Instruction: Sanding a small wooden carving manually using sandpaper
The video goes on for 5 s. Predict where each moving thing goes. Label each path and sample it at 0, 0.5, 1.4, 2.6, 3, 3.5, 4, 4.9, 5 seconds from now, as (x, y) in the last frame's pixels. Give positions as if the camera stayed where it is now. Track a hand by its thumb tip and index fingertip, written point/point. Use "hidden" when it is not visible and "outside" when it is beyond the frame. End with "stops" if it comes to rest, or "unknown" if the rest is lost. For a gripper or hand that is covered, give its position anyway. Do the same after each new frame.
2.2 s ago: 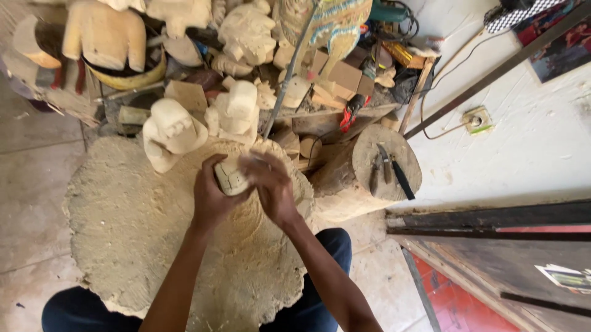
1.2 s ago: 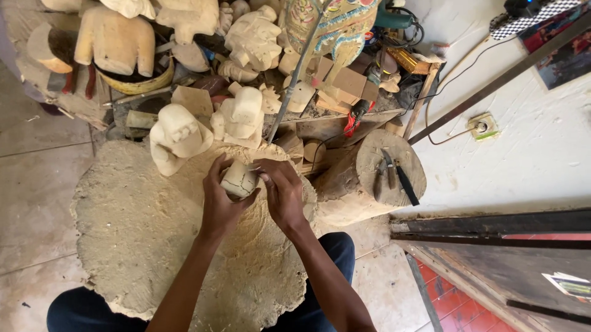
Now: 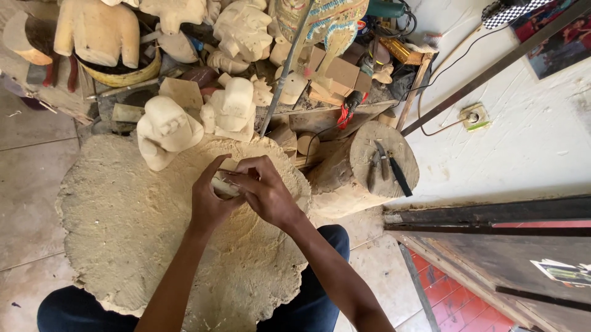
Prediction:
small pale wooden figure carving: (224, 183) (229, 179) (233, 179) (238, 183) (234, 206) (232, 196) (234, 197) (229, 191) (227, 191)
small folded gray sandpaper: (231, 173) (244, 168) (262, 160) (267, 167) (265, 168) (248, 173) (247, 168) (262, 179) (257, 180)
left hand: (250, 193)/(230, 156) (252, 191)/(231, 158) (251, 193)/(229, 156) (251, 198)/(231, 168) (247, 201)/(230, 168) (243, 197)/(229, 155) (246, 196)/(234, 152) (227, 172)/(214, 146) (221, 175)/(204, 144)
right hand: (234, 185)/(228, 180) (246, 173)/(240, 174) (263, 169)/(254, 161) (269, 177)/(260, 164) (274, 177)/(262, 168) (247, 184)/(240, 174) (255, 176)/(249, 169) (267, 184)/(261, 177) (263, 186)/(256, 178)

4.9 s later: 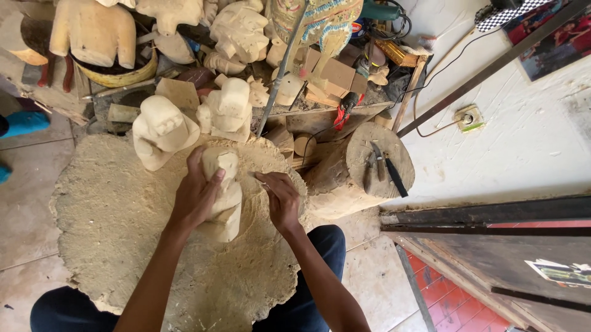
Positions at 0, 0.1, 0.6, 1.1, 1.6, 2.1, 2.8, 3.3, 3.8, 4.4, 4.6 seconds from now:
small pale wooden figure carving: (224, 191) (223, 191) (217, 181) (219, 180) (220, 182) (219, 177) (222, 178) (221, 179) (224, 183) (223, 174) (223, 181)
small folded gray sandpaper: (259, 179) (253, 180) (228, 179) (231, 175) (233, 180) (223, 190) (226, 191) (228, 188) (239, 178) (224, 193) (258, 168)
left hand: (223, 172)/(210, 145) (217, 174)/(200, 144) (219, 163)/(201, 136) (221, 161)/(204, 135) (224, 163)/(209, 136) (228, 163)/(212, 136) (231, 165)/(214, 136) (229, 166)/(212, 137) (227, 166)/(209, 137) (231, 164)/(213, 137) (228, 163)/(208, 136)
right hand: (263, 184)/(257, 177) (259, 186)/(252, 178) (240, 187)/(229, 183) (243, 183)/(234, 180) (243, 187)/(230, 184) (232, 198)/(223, 195) (237, 200)/(227, 197) (242, 194)/(231, 193) (245, 188)/(237, 182) (234, 205)/(224, 199) (264, 175)/(255, 169)

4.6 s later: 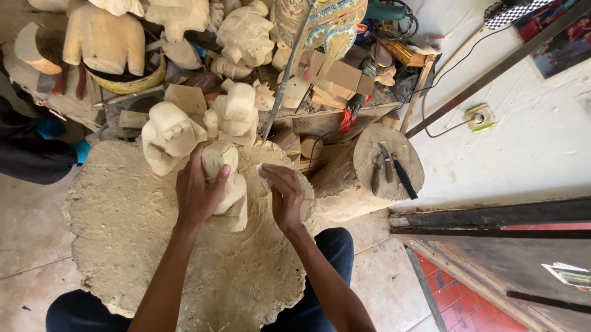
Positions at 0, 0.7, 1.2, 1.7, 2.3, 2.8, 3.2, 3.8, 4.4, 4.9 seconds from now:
small folded gray sandpaper: (262, 171) (251, 174) (237, 181) (235, 192) (243, 182) (245, 180) (241, 186) (264, 172) (242, 187) (261, 189)
left hand: (232, 166)/(212, 140) (233, 169)/(214, 144) (235, 165)/(205, 144) (238, 162)/(206, 142) (238, 162)/(207, 142) (239, 159)/(209, 140) (241, 159)/(209, 140) (236, 168)/(210, 146) (240, 175)/(211, 147) (228, 172)/(186, 158)
right hand: (269, 178)/(260, 172) (257, 179)/(248, 177) (246, 193)/(237, 189) (241, 201)/(232, 199) (250, 191)/(245, 192) (253, 189)/(244, 184) (246, 195)/(238, 193) (269, 181)/(262, 174) (249, 197)/(243, 193) (266, 193)/(257, 186)

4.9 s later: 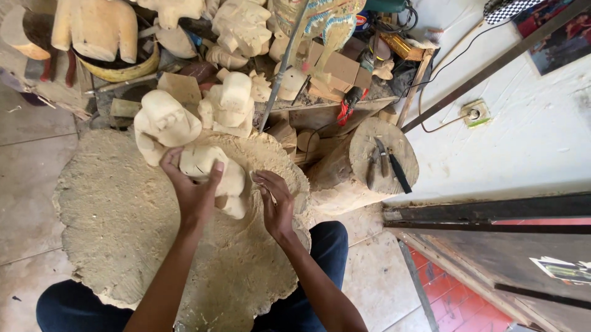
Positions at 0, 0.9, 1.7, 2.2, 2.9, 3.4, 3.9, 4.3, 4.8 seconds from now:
small pale wooden figure carving: (217, 175) (227, 180) (234, 182) stops
small folded gray sandpaper: (258, 181) (254, 171) (254, 168) (253, 167) (255, 171) (266, 170) (250, 180) (258, 171) (251, 171)
left hand: (224, 164)/(182, 149) (238, 175)/(210, 147) (256, 197)/(236, 157) stops
right hand: (263, 185)/(254, 178) (253, 181)/(248, 169) (243, 190)/(238, 177) (241, 183)/(236, 174) (247, 188)/(241, 183) (255, 186)/(251, 179) (247, 195)/(242, 190) (250, 183)/(248, 183) (246, 184)/(241, 181)

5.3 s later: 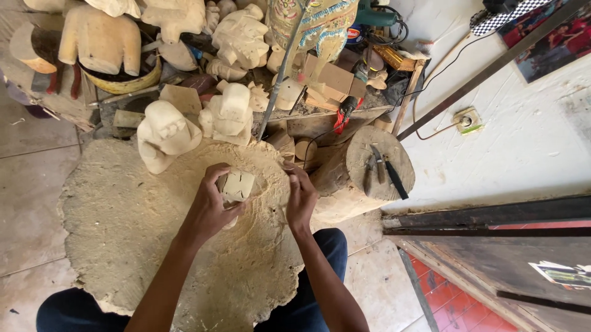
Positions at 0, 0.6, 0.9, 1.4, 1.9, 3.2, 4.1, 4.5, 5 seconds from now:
small pale wooden figure carving: (237, 187) (231, 190) (224, 194) (226, 191) (221, 193) (221, 191) (222, 192) (226, 192) (212, 194)
small folded gray sandpaper: (287, 169) (248, 172) (250, 167) (258, 172) (254, 183) (249, 180) (251, 176) (252, 177) (209, 202)
left hand: (245, 202)/(228, 169) (239, 208)/(236, 165) (232, 224)/(198, 160) (211, 217)/(217, 178) (216, 210)/(218, 176) (215, 209)/(214, 172) (217, 210)/(215, 174) (219, 213)/(218, 177) (229, 211)/(197, 170)
right hand: (293, 174)/(283, 168) (252, 184)/(246, 174) (253, 181)/(247, 169) (263, 187)/(257, 171) (249, 197)/(241, 186) (249, 188)/(244, 177) (252, 190)/(243, 182) (255, 182)/(250, 175) (215, 205)/(204, 197)

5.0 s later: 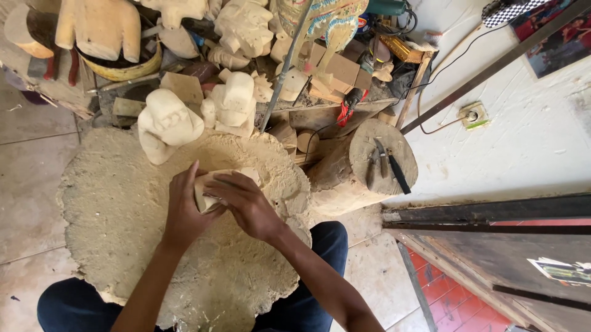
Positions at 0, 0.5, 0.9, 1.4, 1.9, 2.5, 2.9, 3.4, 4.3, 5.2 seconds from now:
small pale wooden figure carving: (214, 187) (213, 192) (217, 187) (210, 201) (215, 198) (215, 194) stops
small folded gray sandpaper: (211, 196) (223, 188) hidden hidden hidden (221, 175) (227, 176) (248, 162) (248, 166) (223, 172)
left hand: (231, 205)/(199, 162) (234, 215)/(203, 168) (222, 206)/(203, 175) (240, 241)/(194, 187) (226, 227)/(200, 175) (224, 226)/(205, 167) (222, 226)/(199, 170) (222, 226)/(201, 170) (223, 223)/(199, 177) (226, 220)/(198, 181)
right hand: (217, 199)/(207, 190) (233, 188)/(220, 180) (267, 170)/(254, 159) (223, 193)/(211, 182) (233, 185)/(223, 177) (218, 195)/(208, 184) (223, 192)/(213, 183) (248, 176)/(240, 169) (252, 185)/(244, 177) (225, 190)/(217, 180)

